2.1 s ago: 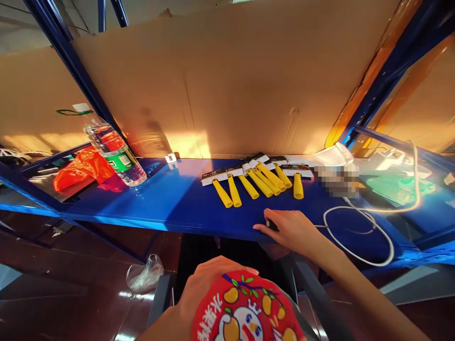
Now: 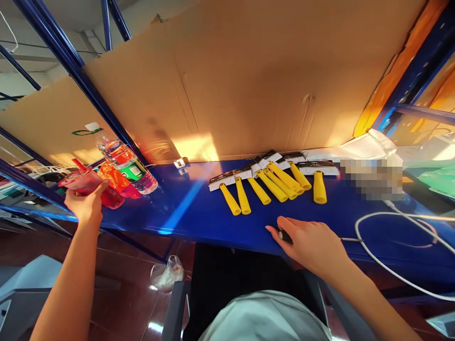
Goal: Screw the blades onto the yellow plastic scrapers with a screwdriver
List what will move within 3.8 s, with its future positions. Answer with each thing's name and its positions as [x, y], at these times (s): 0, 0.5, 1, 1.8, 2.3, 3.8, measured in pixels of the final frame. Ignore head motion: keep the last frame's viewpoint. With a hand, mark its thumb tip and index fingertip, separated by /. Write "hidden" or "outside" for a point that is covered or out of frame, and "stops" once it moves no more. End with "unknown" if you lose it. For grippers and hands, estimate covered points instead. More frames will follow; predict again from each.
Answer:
red drink cup with straw: [96, 189] [107, 186] stops
black and yellow screwdriver: [287, 238] [288, 238] [263, 211] [241, 156] [215, 153] hidden
yellow plastic scraper: [228, 196] [228, 196] [228, 196] [199, 182] [199, 183] [202, 181]
black and white cardboard sleeve: [222, 180] [222, 180] [222, 180] [190, 167] [193, 175] [207, 199]
left hand: [110, 176]/[92, 183] [124, 182]/[99, 186] [226, 189]/[221, 187] [211, 193]/[182, 173] [212, 190]/[180, 173] [210, 200]/[199, 184]
right hand: [271, 226]/[287, 235] [271, 227]/[288, 236] [246, 212]/[261, 209] [220, 155]/[225, 161] [212, 166]/[212, 168] unknown

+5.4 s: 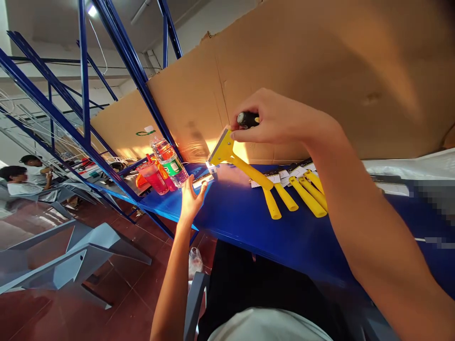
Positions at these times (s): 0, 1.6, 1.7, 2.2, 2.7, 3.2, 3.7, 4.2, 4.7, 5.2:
black and yellow screwdriver: [248, 120] [238, 270] [238, 297] [229, 287] [219, 277] [221, 162] [231, 161] [229, 164] stops
yellow plastic scraper: [238, 162] [223, 202] [223, 207] [222, 208] [220, 207] [222, 209] stops
left hand: [210, 181]/[199, 173] [233, 196]/[227, 195] [231, 195]/[226, 192] [230, 195]/[227, 191] [227, 196]/[224, 192] [231, 198]/[226, 193] [235, 200]/[233, 193] stops
right hand: [234, 138]/[243, 136] [224, 244]/[219, 236] [240, 256]/[237, 256] [247, 305]/[241, 306] [223, 285]/[205, 276] [221, 168]/[220, 156] [233, 164]/[233, 158] [228, 169]/[230, 160] stops

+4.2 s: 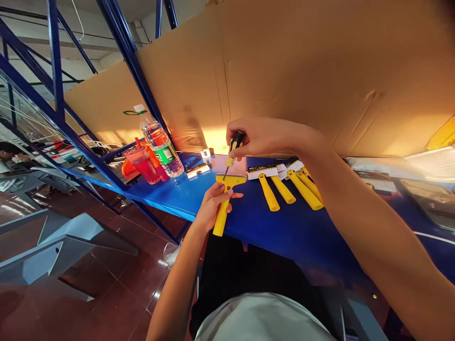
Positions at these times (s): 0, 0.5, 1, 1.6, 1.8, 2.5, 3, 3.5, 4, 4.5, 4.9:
black and yellow screwdriver: [232, 152] [232, 153] [231, 153] [230, 161] [228, 163] [230, 160] stops
right hand: [231, 157]/[233, 149] [233, 156]/[234, 150] [231, 158]/[233, 151] [223, 158]/[236, 158] [227, 166]/[228, 162] [226, 161]/[225, 155] [224, 159]/[226, 154] [224, 159]/[228, 153] [224, 159]/[226, 153] [225, 160]/[226, 152] [225, 163]/[224, 148]

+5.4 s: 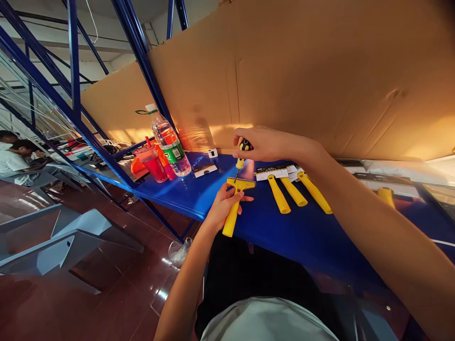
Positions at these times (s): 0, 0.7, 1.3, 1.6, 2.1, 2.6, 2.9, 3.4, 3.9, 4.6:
black and yellow screwdriver: [242, 158] [241, 158] [241, 157] [241, 157] [249, 154] stops
right hand: [236, 157]/[236, 149] [237, 158]/[236, 149] [236, 157]/[237, 150] [237, 157]/[238, 153] [249, 155]/[250, 153] [250, 155]/[251, 154] [246, 157]/[250, 154] [246, 157]/[250, 154] [247, 162]/[246, 154] [244, 155]/[250, 152]

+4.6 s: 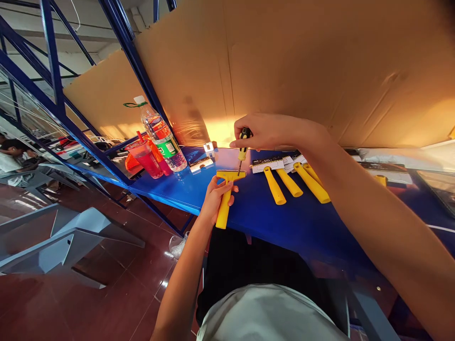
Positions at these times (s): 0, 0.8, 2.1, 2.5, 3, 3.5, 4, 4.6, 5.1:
right hand: [238, 148]/[244, 145] [240, 146]/[244, 144] [239, 147]/[237, 139] [239, 147]/[238, 137] [239, 148]/[234, 138] [235, 148]/[231, 140] [233, 148]/[231, 139] [236, 148]/[231, 138] [237, 148]/[234, 140]

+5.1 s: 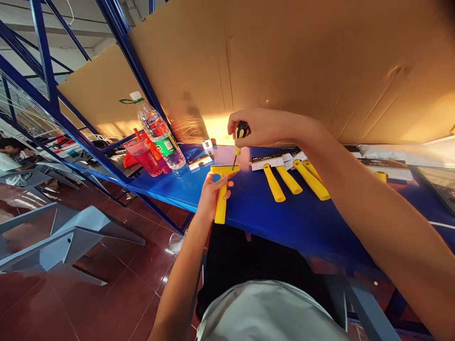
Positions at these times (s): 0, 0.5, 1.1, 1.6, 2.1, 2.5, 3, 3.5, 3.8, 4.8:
black and yellow screwdriver: [239, 145] [239, 144] [238, 145] [237, 145] [233, 133] [231, 129] [215, 158] [217, 154] stops
yellow plastic scraper: [223, 190] [221, 190] [220, 190] [220, 189] [221, 189] [211, 186] [202, 174] [205, 174] [205, 173] [199, 178]
left hand: [230, 176]/[224, 169] [228, 175]/[223, 167] [226, 175]/[228, 167] [224, 175]/[228, 168] [227, 174]/[229, 170] [219, 172]/[219, 169] [207, 174]/[204, 179] [209, 180]/[207, 169] [210, 179]/[215, 174] [209, 176]/[214, 170]
right hand: [236, 144]/[233, 137] [237, 142]/[233, 135] [237, 144]/[233, 136] [236, 147]/[236, 141] [237, 138]/[237, 129] [224, 135]/[243, 142] [209, 174]/[211, 167] [214, 171]/[217, 165] stops

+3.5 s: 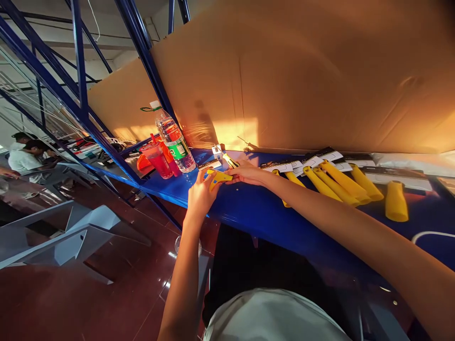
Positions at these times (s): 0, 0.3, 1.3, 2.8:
left hand: [219, 183]/[218, 173] [220, 183]/[225, 178] [219, 180]/[224, 174] [216, 184]/[232, 176]

